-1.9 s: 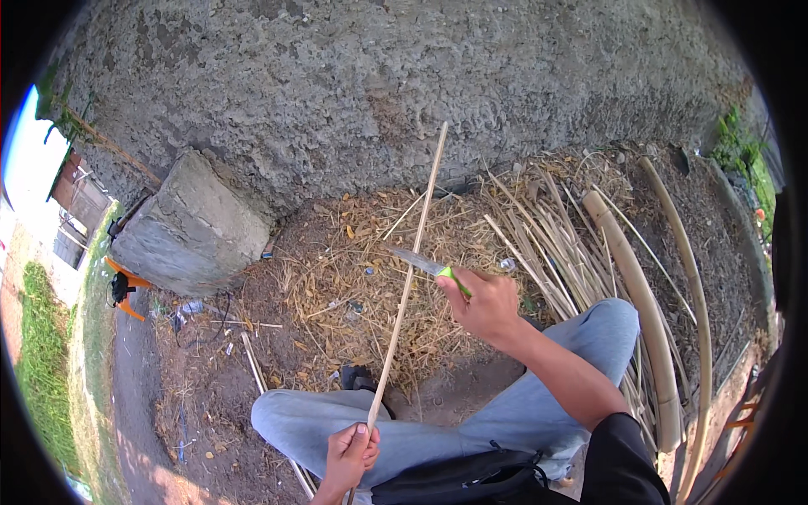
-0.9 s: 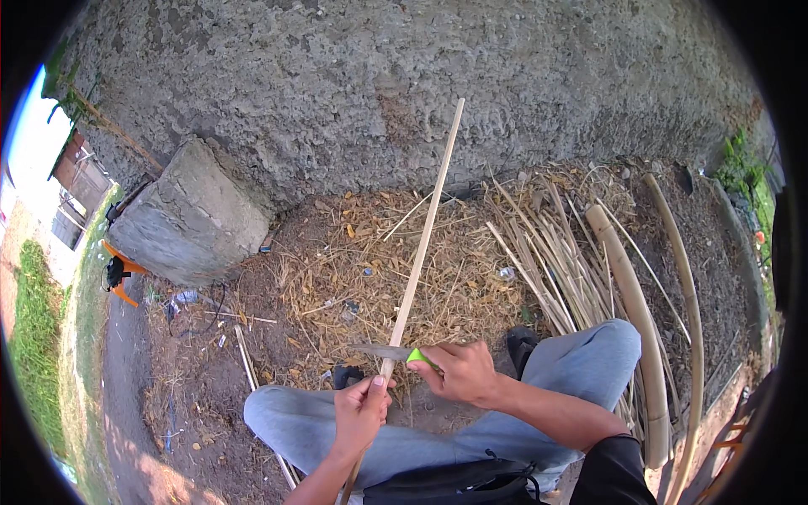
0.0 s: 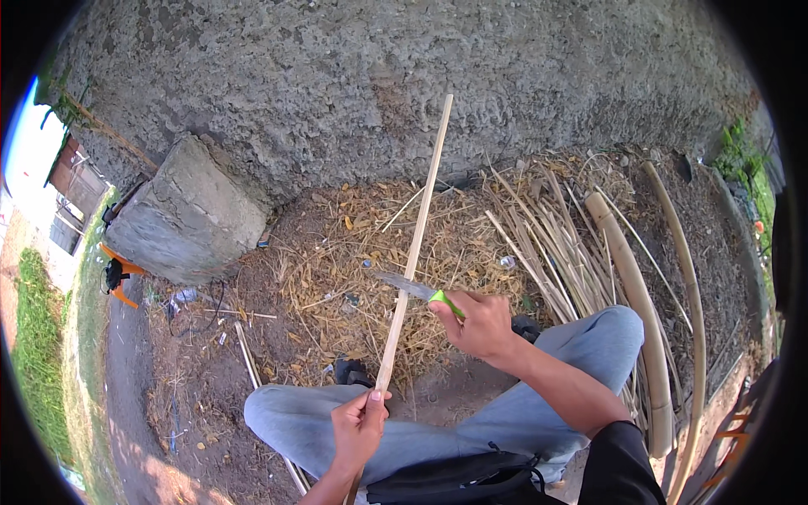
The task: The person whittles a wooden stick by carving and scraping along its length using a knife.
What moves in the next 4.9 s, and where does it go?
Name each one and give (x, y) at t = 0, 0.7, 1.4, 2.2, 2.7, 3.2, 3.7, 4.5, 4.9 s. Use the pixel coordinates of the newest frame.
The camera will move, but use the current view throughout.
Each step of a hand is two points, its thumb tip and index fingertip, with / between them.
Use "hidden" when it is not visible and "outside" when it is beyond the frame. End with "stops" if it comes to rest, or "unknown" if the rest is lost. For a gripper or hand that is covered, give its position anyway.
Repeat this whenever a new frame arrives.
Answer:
knife with green handle: (429, 294) (455, 276) (418, 335) (392, 373) (404, 339) (400, 351) (396, 362) (448, 269) (437, 280)
left hand: (376, 392)/(389, 398) (368, 407)/(386, 421) (373, 404)/(391, 418) (370, 385)/(390, 402) (369, 389)/(388, 407) (366, 389)/(387, 406) (372, 398)/(388, 414) (364, 412)/(381, 426) (365, 417)/(380, 429)
right hand: (430, 314)/(444, 310) (449, 301)/(465, 296) (418, 357)/(434, 346) (402, 385)/(420, 373) (408, 354)/(421, 344) (407, 362)/(423, 352) (406, 363)/(422, 351) (437, 299)/(453, 295) (439, 296)/(453, 294)

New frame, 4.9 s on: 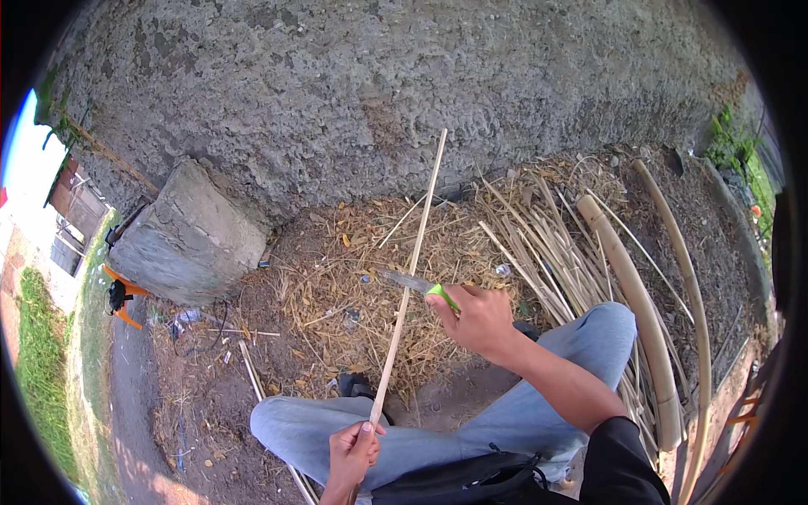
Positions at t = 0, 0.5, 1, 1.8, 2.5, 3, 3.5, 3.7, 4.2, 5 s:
long thin bamboo stick: (401, 314) (415, 323) (403, 327) (389, 316) (403, 314) (393, 311) (406, 320) (407, 312) (404, 318) (404, 326)
knife with green handle: (429, 289) (429, 288) (422, 314) (389, 380) (394, 372) (400, 352) (424, 290) (407, 332) (429, 282) (422, 314)
left hand: (367, 424)/(382, 435) (372, 435)/(386, 446) (359, 451)/(371, 460) (370, 417)/(379, 417) (378, 419)/(386, 418) (377, 419)/(388, 417) (379, 430)/(386, 427) (372, 432)/(381, 430) (370, 442)/(383, 442) (363, 460)/(373, 461)
right hand: (432, 304)/(445, 302) (430, 304)/(448, 300) (433, 298)/(447, 297) (402, 381)/(412, 373) (407, 374)/(418, 362) (410, 359)/(422, 348) (428, 311)/(439, 305) (419, 339)/(432, 330) (426, 315)/(441, 308) (439, 305)/(450, 299)

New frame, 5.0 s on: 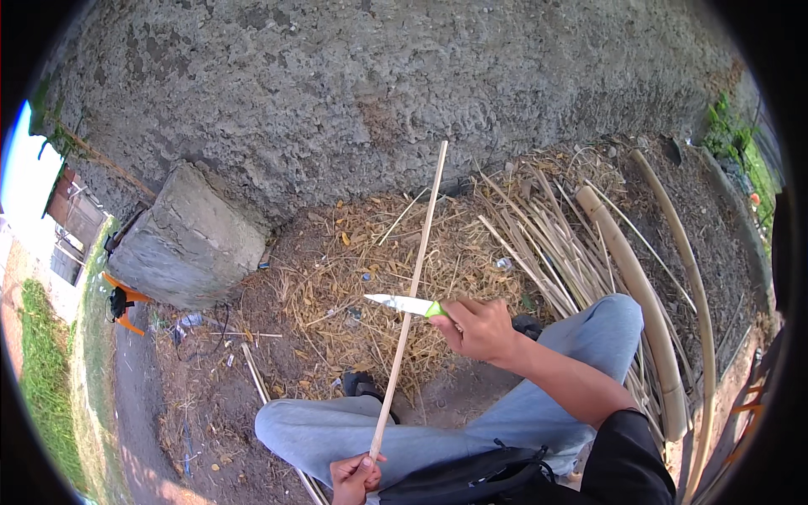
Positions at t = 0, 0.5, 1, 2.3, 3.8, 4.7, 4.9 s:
long thin bamboo stick: (407, 321) (417, 338) (410, 339) (397, 319) (403, 331) (392, 310) (389, 306)
knife with green handle: (424, 308) (461, 236) (435, 297) (406, 357) (424, 316) (396, 372) (398, 367)
left hand: (369, 457)/(380, 459) (363, 478)/(376, 480) (361, 481)/(372, 489) (390, 420)/(395, 417) (366, 464)/(365, 454) (377, 416)/(386, 415) (378, 412)/(385, 410)
right hand: (442, 298)/(452, 292) (458, 260)/(469, 258) (452, 290)/(461, 285) (416, 366)/(424, 355) (439, 302)/(448, 294) (407, 384)/(412, 367) (408, 373)/(418, 358)

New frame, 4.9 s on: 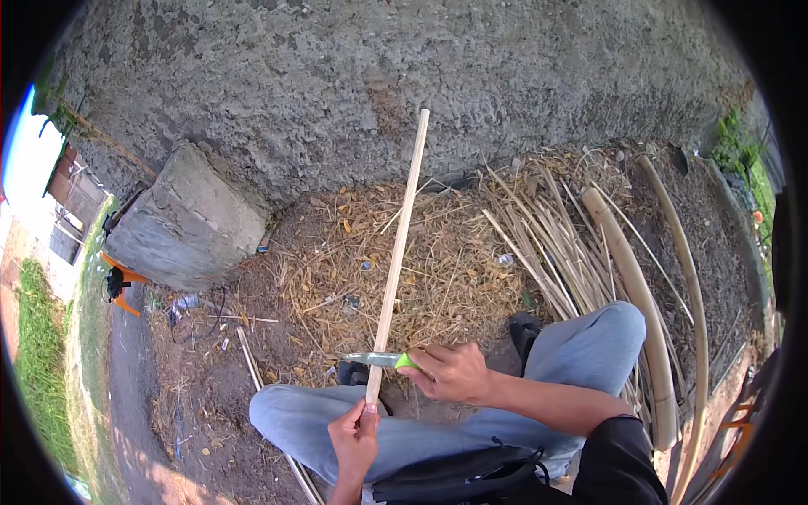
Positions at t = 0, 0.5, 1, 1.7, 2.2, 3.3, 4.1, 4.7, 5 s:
long thin bamboo stick: (389, 298) (405, 313) (411, 315) (406, 334) (405, 352) (403, 355) (401, 356) (395, 365) (400, 365)
knife with green handle: (395, 361) (416, 318) (435, 287) (444, 276) (470, 246) (459, 266) (487, 246) (457, 264) (434, 295)
left hand: (373, 405)/(379, 404) (381, 418)/(385, 419) (378, 430)/(381, 433) (355, 463)/(355, 458) (342, 482)/(343, 480) (338, 491)/(335, 496) (337, 491)/(338, 496) (340, 488)/(342, 492) (341, 486)/(343, 486)
right hand: (405, 368)/(416, 353) (418, 342)/(429, 333) (433, 311)/(443, 304) (463, 270)/(469, 265) (471, 254)/(479, 251) (469, 270)/(475, 269) (490, 247)/(481, 266) (460, 270)/(466, 270) (440, 298)/(448, 296)

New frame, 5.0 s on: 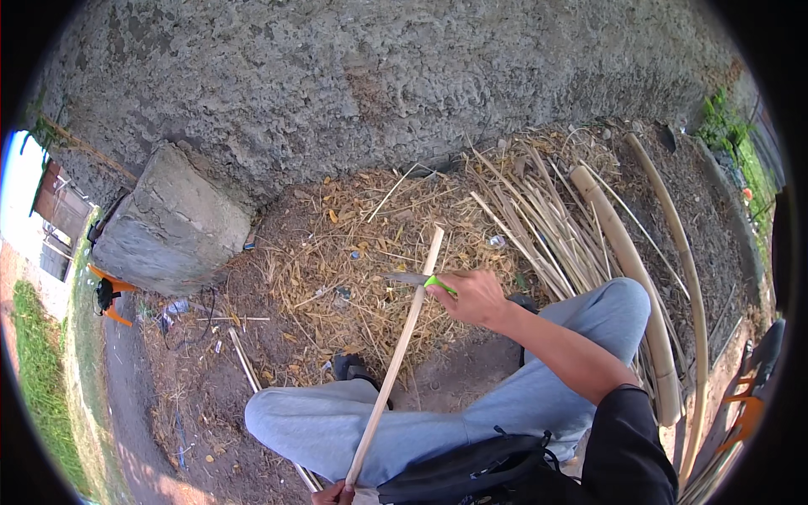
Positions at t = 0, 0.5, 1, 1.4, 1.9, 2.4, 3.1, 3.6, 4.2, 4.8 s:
long thin bamboo stick: (398, 356) (400, 361) (405, 361) (400, 361) (370, 304) (410, 296) (395, 306) (399, 304) (407, 300) (410, 314)
knife with green handle: (427, 280) (480, 229) (500, 239) (443, 291) (423, 313) (410, 357) (408, 338) (409, 328) (415, 312) (439, 270)
left hand: (349, 486)/(350, 485) (352, 485)/(351, 486) (350, 485)/(350, 481) (353, 483)/(351, 486) (354, 447)/(359, 452) (393, 379)/(397, 390) (390, 379)/(394, 386) (391, 384)/(395, 391) (391, 396)/(394, 404) (385, 420)/(390, 430)
right hand: (434, 283)/(442, 281) (481, 228)/(486, 244) (492, 238)/(501, 251) (455, 294)/(467, 293) (430, 322)/(444, 320) (419, 367)/(429, 356) (412, 346)/(423, 340) (417, 329)/(426, 324) (425, 308)/(433, 305) (442, 279)/(454, 279)

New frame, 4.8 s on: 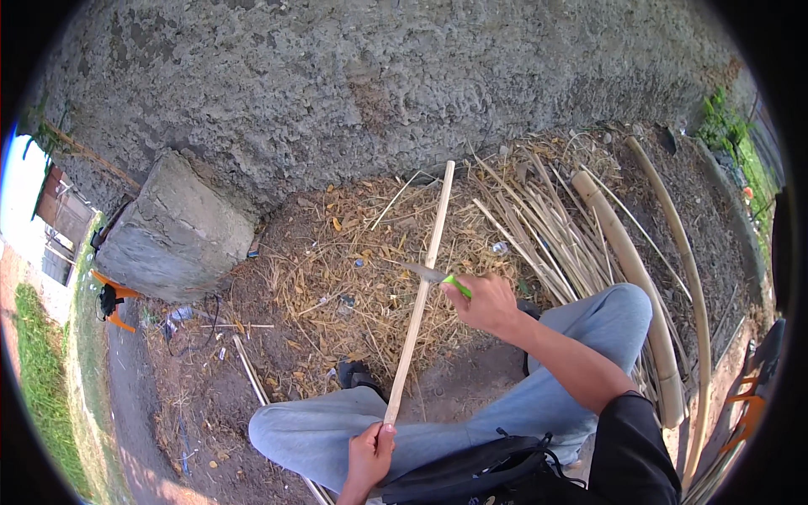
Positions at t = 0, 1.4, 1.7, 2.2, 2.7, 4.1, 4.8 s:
long thin bamboo stick: (415, 322) (413, 339) (408, 346) (394, 335) (410, 310) (417, 311) (415, 304)
knife with green handle: (444, 278) (466, 254) (475, 241) (489, 256) (457, 293) (428, 332) (427, 330)
left hand: (390, 426)/(395, 436) (368, 469)/(371, 474) (360, 477)/(364, 479) (359, 457)/(363, 459) (397, 366)/(406, 369) (411, 360)/(422, 362) (407, 364)/(421, 355)
right hand: (447, 287)/(459, 287) (464, 271)/(474, 275) (470, 260)/(481, 266) (487, 261)/(502, 277) (457, 307)/(470, 308) (427, 348)/(441, 342) (427, 338)/(444, 335)

